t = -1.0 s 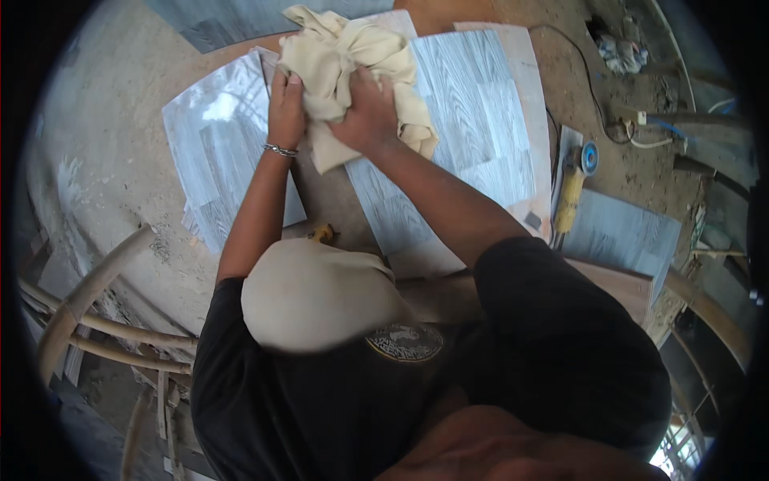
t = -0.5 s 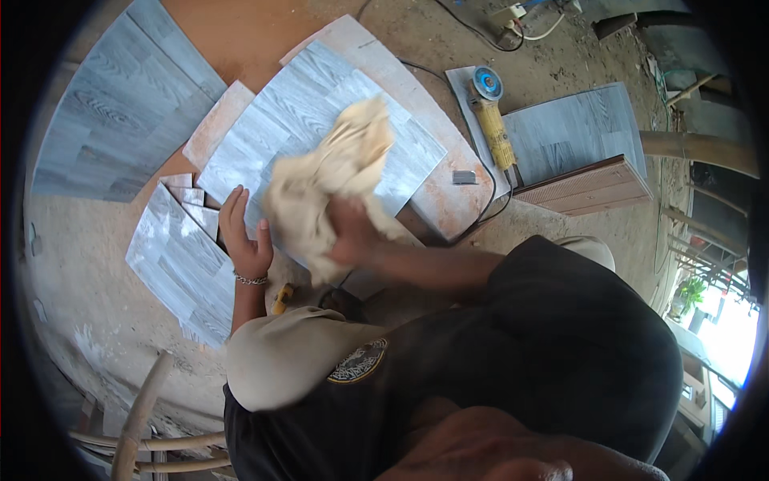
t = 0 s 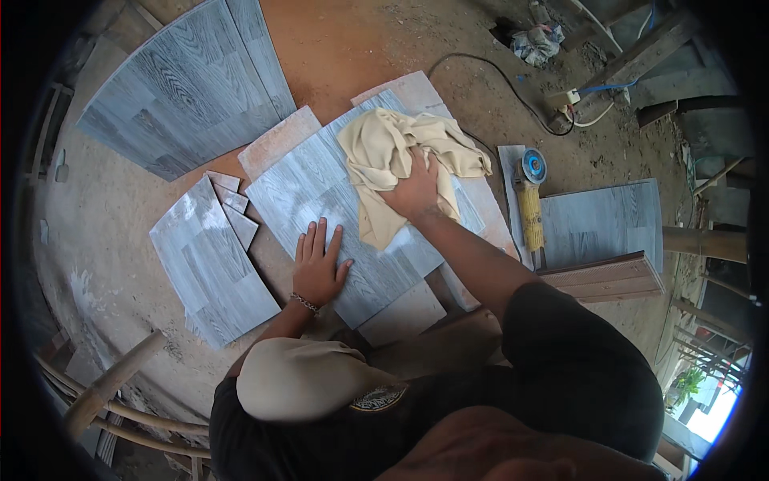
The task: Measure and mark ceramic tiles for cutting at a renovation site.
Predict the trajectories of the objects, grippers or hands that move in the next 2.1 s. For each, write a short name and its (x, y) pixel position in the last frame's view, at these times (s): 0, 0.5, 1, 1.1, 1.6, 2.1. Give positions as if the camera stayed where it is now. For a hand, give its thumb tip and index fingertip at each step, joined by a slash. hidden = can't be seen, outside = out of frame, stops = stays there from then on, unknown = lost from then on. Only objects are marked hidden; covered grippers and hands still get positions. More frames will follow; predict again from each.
cream cloth rag: (400, 162) (345, 214) (379, 231) (388, 214) (329, 162) (469, 203)
left hand: (348, 262)/(339, 227) (363, 287)/(331, 225) (311, 230)/(301, 217) (265, 226)/(257, 219) (247, 231)/(246, 222) (366, 298)/(375, 268)
right hand: (373, 183)/(392, 148) (341, 274)/(345, 235) (368, 274)/(361, 232) (378, 247)/(374, 209) (304, 181)/(307, 152) (470, 198)/(469, 184)

